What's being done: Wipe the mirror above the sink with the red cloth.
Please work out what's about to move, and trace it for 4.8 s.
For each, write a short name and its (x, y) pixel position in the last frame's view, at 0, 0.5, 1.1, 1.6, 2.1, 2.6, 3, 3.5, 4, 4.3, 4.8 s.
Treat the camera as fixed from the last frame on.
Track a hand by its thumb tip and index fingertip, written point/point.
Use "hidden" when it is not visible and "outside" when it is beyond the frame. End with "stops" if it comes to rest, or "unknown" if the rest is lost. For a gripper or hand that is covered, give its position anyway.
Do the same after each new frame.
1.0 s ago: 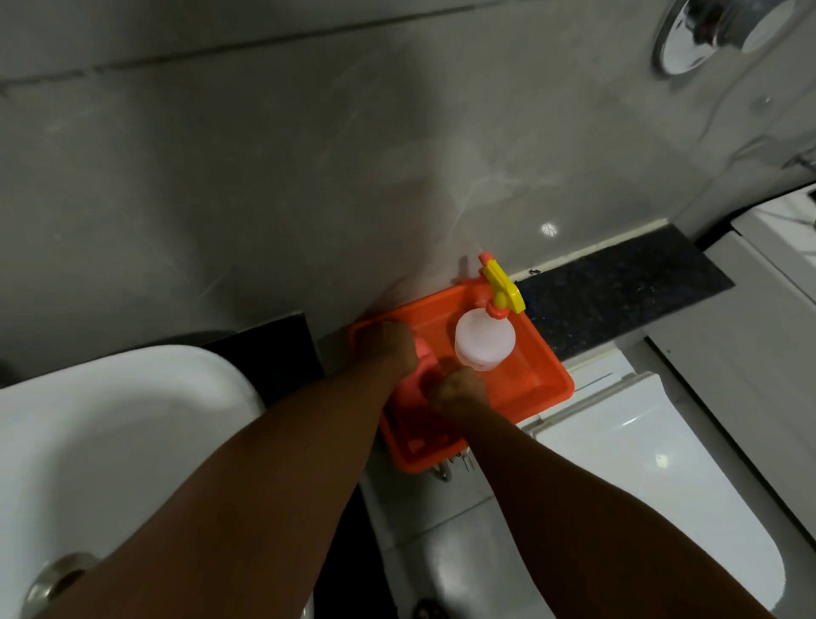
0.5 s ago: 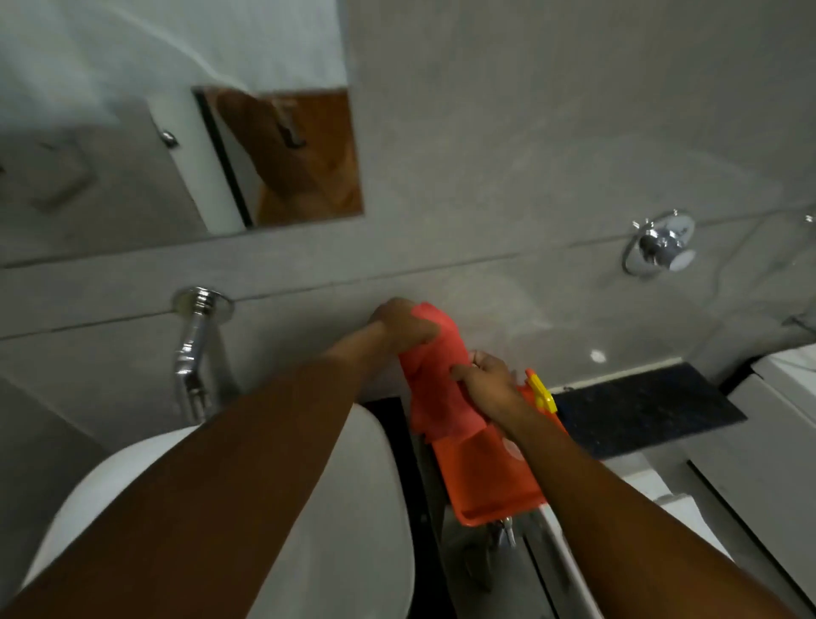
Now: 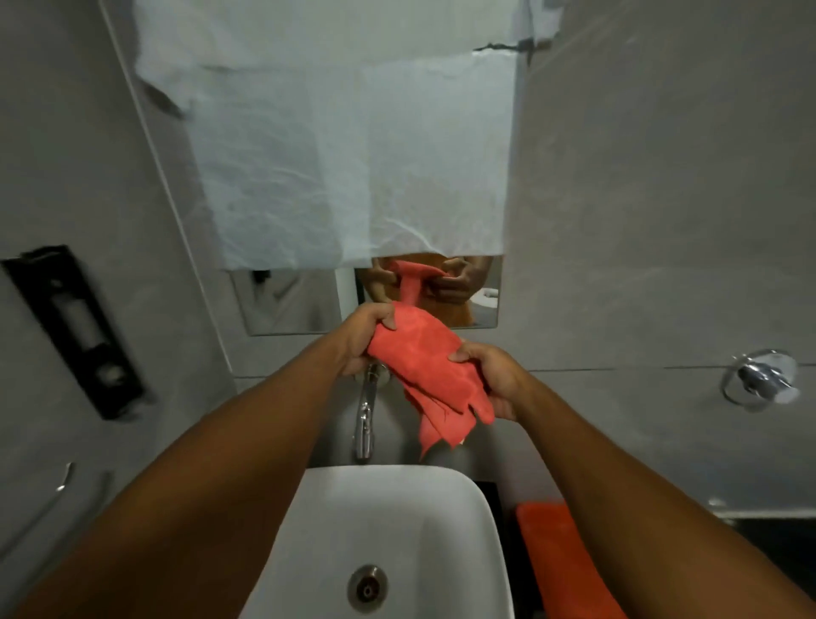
red cloth: (430, 370) (371, 393) (386, 412) (389, 405) (382, 395) (389, 410) (388, 423) (389, 421) (380, 397) (379, 393) (353, 412)
left hand: (391, 335)/(407, 329) (339, 364)/(326, 358) (377, 372)/(346, 367) (393, 395)/(398, 400) (387, 389)/(393, 396) (386, 399)/(359, 390) (386, 404)/(372, 402) (389, 412)/(375, 404) (375, 369)/(390, 380) (368, 374)/(391, 384) (383, 419)/(376, 413)
right hand: (446, 364)/(424, 359) (406, 387)/(403, 382) (417, 359)/(423, 336) (407, 348)/(434, 305) stops

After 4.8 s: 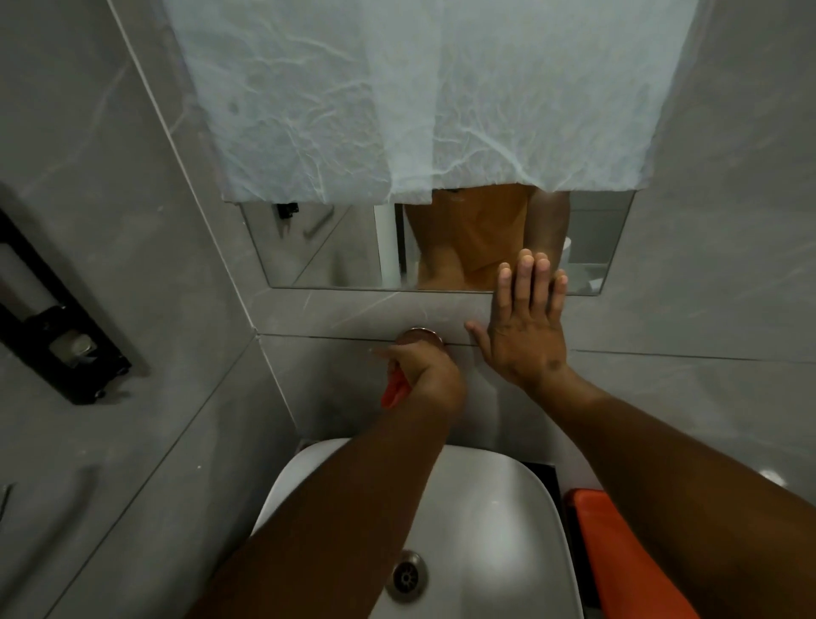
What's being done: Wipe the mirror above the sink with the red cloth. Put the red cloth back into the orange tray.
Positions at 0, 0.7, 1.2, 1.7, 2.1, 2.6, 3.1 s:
red cloth: (395, 387) (435, 366) (437, 380) (441, 336) (636, 439) (632, 567) (628, 575)
left hand: (432, 399)/(422, 389) (448, 350)/(444, 357) (437, 366)/(416, 352) (402, 280)/(456, 305) (587, 386)/(597, 388) (627, 515)/(623, 504) (630, 518)/(625, 491)
right hand: (468, 317)/(513, 261) (473, 326)/(510, 265) (455, 365)/(471, 328) (458, 317)/(449, 300) (683, 455)/(672, 443) (661, 593)/(664, 589) (639, 552)/(663, 547)

